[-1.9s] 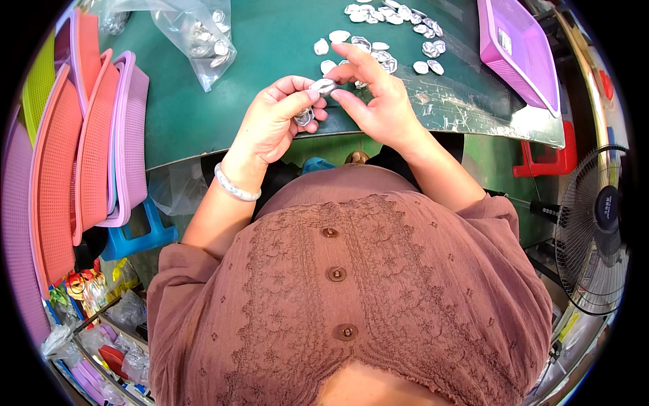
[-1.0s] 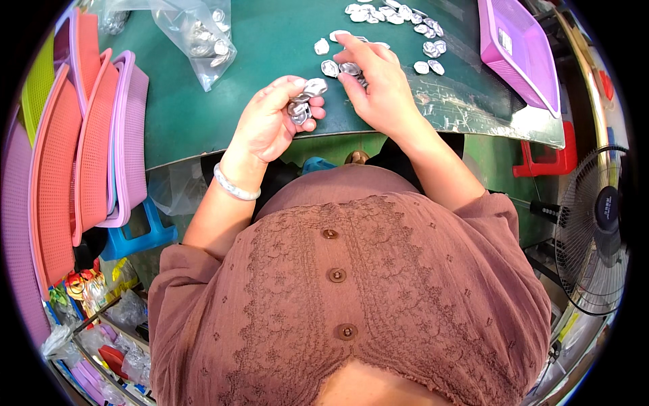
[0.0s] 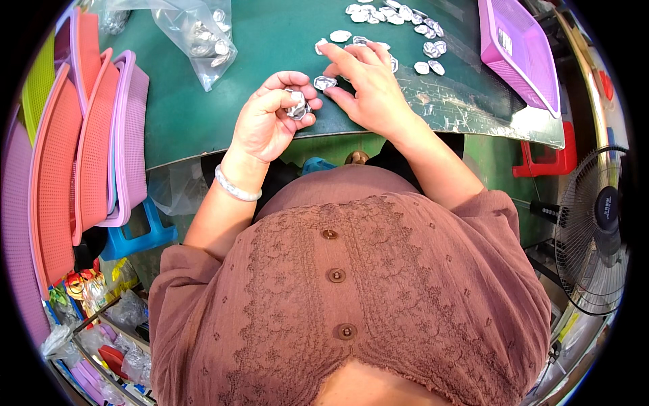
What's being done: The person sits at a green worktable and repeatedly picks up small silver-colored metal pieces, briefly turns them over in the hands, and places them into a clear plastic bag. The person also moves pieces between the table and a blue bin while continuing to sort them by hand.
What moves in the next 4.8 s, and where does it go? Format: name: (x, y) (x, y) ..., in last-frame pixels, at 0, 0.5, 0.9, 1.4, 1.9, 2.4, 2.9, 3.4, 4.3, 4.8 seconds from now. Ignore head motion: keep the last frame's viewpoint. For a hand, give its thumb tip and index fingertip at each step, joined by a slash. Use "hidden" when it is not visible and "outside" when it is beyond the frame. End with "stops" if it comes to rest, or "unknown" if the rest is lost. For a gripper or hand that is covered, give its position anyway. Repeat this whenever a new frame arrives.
handful of silver metal pieces: (297, 108) (297, 120) (296, 120) (295, 120) (295, 119) (299, 122) (300, 116) (279, 109) (281, 110) (284, 111)
oval silver metal piece: (324, 83) (321, 88) (320, 87) (319, 87) (318, 88) (322, 90) (324, 91) (299, 89) hidden hidden
oval silver metal piece: (320, 47) (320, 47) (320, 47) (320, 47) (320, 47) (320, 47) (320, 47) (320, 47) (321, 89) (326, 106)
left hand: (292, 91)/(303, 80) (303, 79)/(316, 88) (304, 79)/(315, 88) (303, 79)/(312, 90) (304, 82)/(315, 88) (317, 98)/(317, 79) (320, 101)/(322, 81) (275, 78)/(292, 79) (279, 80)/(294, 79) (287, 81)/(299, 77)
right hand: (332, 88)/(322, 48) (330, 94)/(322, 49) (331, 94)/(326, 48) (330, 94)/(328, 47) (334, 93)/(332, 46) (336, 96)/(332, 48) (336, 98)/(335, 50) (332, 60)/(319, 25) (332, 90)/(316, 54) (333, 112)/(316, 74)

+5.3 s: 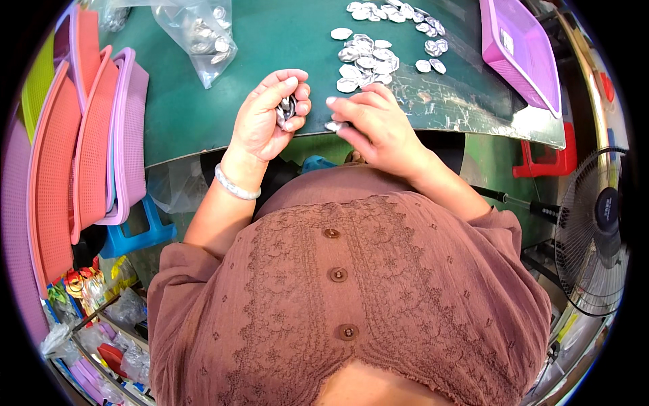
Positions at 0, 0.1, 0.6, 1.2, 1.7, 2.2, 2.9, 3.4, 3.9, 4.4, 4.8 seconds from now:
handful of silver metal pieces: (286, 110) (288, 112) (304, 112) (289, 110) (299, 116) (300, 117) (294, 109) (299, 109) (304, 115) stops
oval silver metal piece: (334, 126) (339, 121) (340, 107) (306, 91) (314, 102) hidden hidden hidden hidden hidden hidden
oval silver metal piece: (346, 85) (346, 85) (346, 85) (347, 103) (340, 93) (334, 94) (308, 94) hidden hidden hidden hidden
oval silver metal piece: (349, 72) (349, 72) (349, 72) (349, 72) (349, 72) (349, 72) (342, 78) (341, 82) (332, 84) stops
left hand: (291, 79)/(303, 76) (296, 82)/(307, 78) (327, 101)/(328, 100) (294, 81)/(304, 81) (310, 81)/(322, 92) (317, 90)/(325, 93) (295, 80)/(305, 82) (305, 78)/(313, 79) (318, 80)/(323, 86) (316, 75)/(327, 91) (321, 79)/(329, 93)
right hand: (346, 126)/(332, 99) (350, 119)/(341, 86) (353, 91)/(349, 61) (357, 108)/(345, 74) (351, 100)/(347, 54) (347, 101)/(341, 49) (349, 92)/(343, 52) (351, 87)/(348, 46) (351, 84)/(347, 42) (345, 82)/(343, 50) (348, 79)/(341, 53)

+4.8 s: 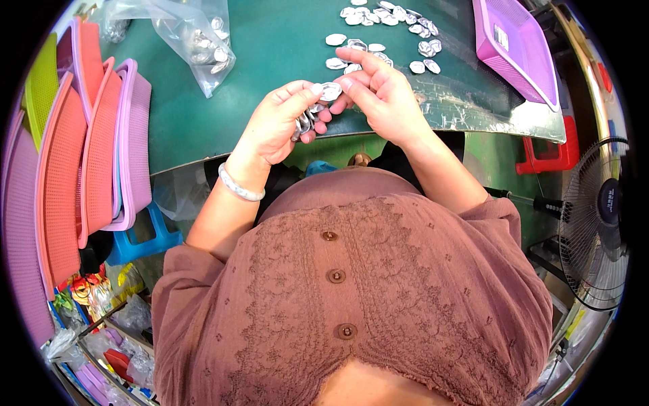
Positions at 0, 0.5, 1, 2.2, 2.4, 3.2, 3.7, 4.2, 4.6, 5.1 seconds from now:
clear plastic bag: (197, 41) (197, 41) (197, 41) (200, 6) (197, 7) (194, 7) (191, 4) (179, 9) stops
handful of silver metal pieces: (305, 120) (306, 116) (164, 7) hidden hidden hidden hidden hidden hidden hidden
pile of silver metal pieces: (360, 60) (360, 60) (360, 60) (360, 60) (360, 60) (360, 60) (360, 60) (343, 55) (326, 39) (328, 35)
left hand: (317, 84)/(325, 98) (310, 81)/(320, 92) outside outside outside outside outside (314, 74)/(324, 32) (316, 60)/(320, 27) (306, 39)/(308, 32)
right hand: (343, 84)/(336, 58) (336, 97)/(329, 53) (343, 104)/(335, 79) (340, 105)/(333, 86) (339, 106)/(331, 88) (339, 104)/(333, 88) (353, 90)/(350, 67) (347, 84)/(350, 42) (342, 47)/(325, 20) (324, 21)/(304, 6)

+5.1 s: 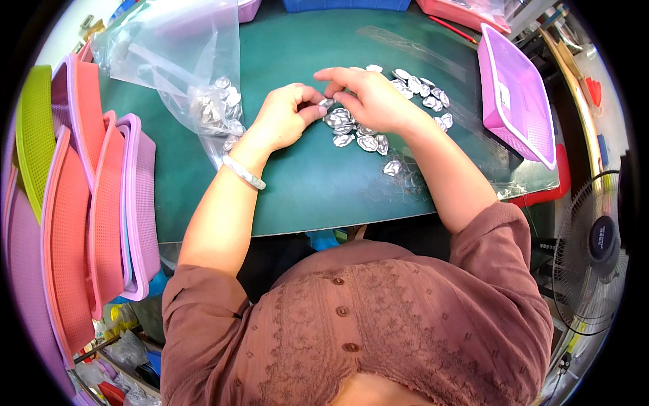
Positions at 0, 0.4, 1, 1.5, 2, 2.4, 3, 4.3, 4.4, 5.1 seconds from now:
oval silver metal piece: (326, 104) (328, 96) (323, 97) (324, 95) (304, 103) (302, 100) (290, 102) hidden hidden hidden
oval silver metal piece: hidden hidden hidden hidden (328, 118) (328, 118) (328, 118) (325, 130) stops
left hand: (320, 110)/(321, 103) (317, 93)/(330, 101) (318, 98)/(322, 86) (309, 92)/(320, 89) (296, 84)/(313, 89) (280, 74)/(315, 83) (288, 82)/(303, 83) (314, 130)/(311, 117) (316, 137)/(314, 122) (311, 132)/(307, 128)
right hand: (341, 94)/(321, 75) (339, 91)/(331, 66) (341, 90)/(334, 58) (340, 95)/(333, 63) (343, 124)/(318, 84) (341, 120)/(317, 81) (328, 135)/(305, 91) (334, 136)/(313, 99) (335, 136)/(314, 99) (344, 129)/(313, 97)

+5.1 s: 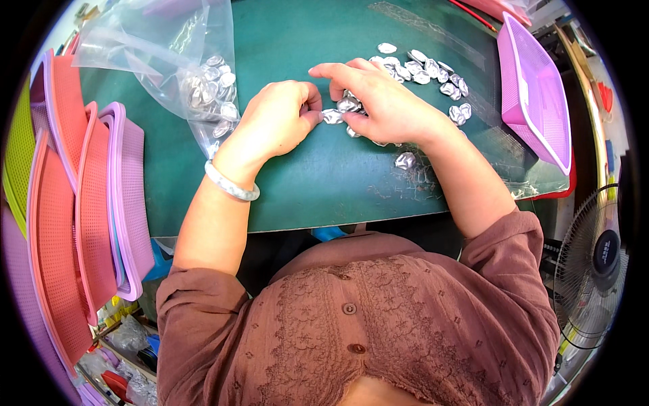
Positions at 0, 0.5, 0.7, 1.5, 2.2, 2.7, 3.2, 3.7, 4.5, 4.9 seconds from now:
oval silver metal piece: (331, 117) (330, 114) (329, 112) (332, 87) (331, 73) (323, 79) (306, 95) hidden hidden hidden
oval silver metal piece: hidden hidden hidden (348, 99) (348, 99) (348, 99) (346, 97) (344, 89) (336, 83) (316, 86)
left hand: (314, 116)/(310, 112) (314, 114)/(313, 107) (312, 115)/(311, 110) (319, 80)/(322, 86) (307, 67)/(321, 74) (311, 77)/(323, 66) (313, 77)/(322, 77) (330, 88)/(331, 93) (320, 83)/(323, 73) (309, 71)/(321, 66)
right hand: (352, 114)/(318, 77) (345, 116)/(310, 73) (345, 113)/(311, 71) (343, 84)/(333, 44) (347, 77)/(342, 35) (359, 77)/(342, 36) (352, 88)/(333, 52) (350, 75)/(340, 41) (354, 68)/(343, 32) (353, 96)/(332, 60)

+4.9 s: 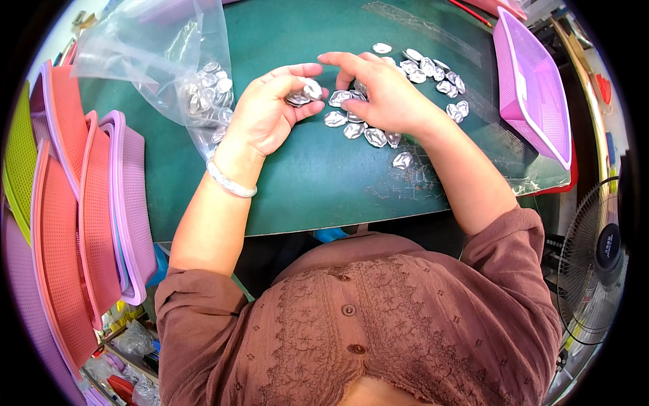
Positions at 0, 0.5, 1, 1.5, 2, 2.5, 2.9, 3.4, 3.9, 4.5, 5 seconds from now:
oval silver metal piece: (311, 89) (309, 110) (307, 104) hidden hidden hidden hidden hidden hidden hidden hidden
oval silver metal piece: (340, 98) (334, 89) (331, 82) (320, 79) (294, 89) (293, 99) hidden hidden hidden hidden hidden
oval silver metal piece: (336, 119) (336, 119) (336, 119) (336, 119) (332, 117) (332, 112) (332, 111) (322, 114) (332, 86) (325, 86) (315, 91)
left hand: (305, 74)/(316, 69) (323, 83)/(327, 90) (315, 81)/(324, 79) (311, 85)/(317, 65) (293, 73)/(300, 66) (299, 75)/(307, 74) (331, 122)/(325, 99) (323, 120)/(316, 107) (327, 95)/(328, 95) (321, 86)/(325, 89) (311, 80)/(317, 86)
right hand: (349, 98)/(326, 62) (342, 83)/(332, 47) (344, 81)/(333, 41) (347, 93)/(335, 39) (344, 120)/(316, 78) (344, 110)/(317, 74) (352, 104)/(321, 73) (349, 110)/(315, 74) (350, 89)/(338, 49) (348, 83)/(334, 37) (369, 88)/(335, 61)

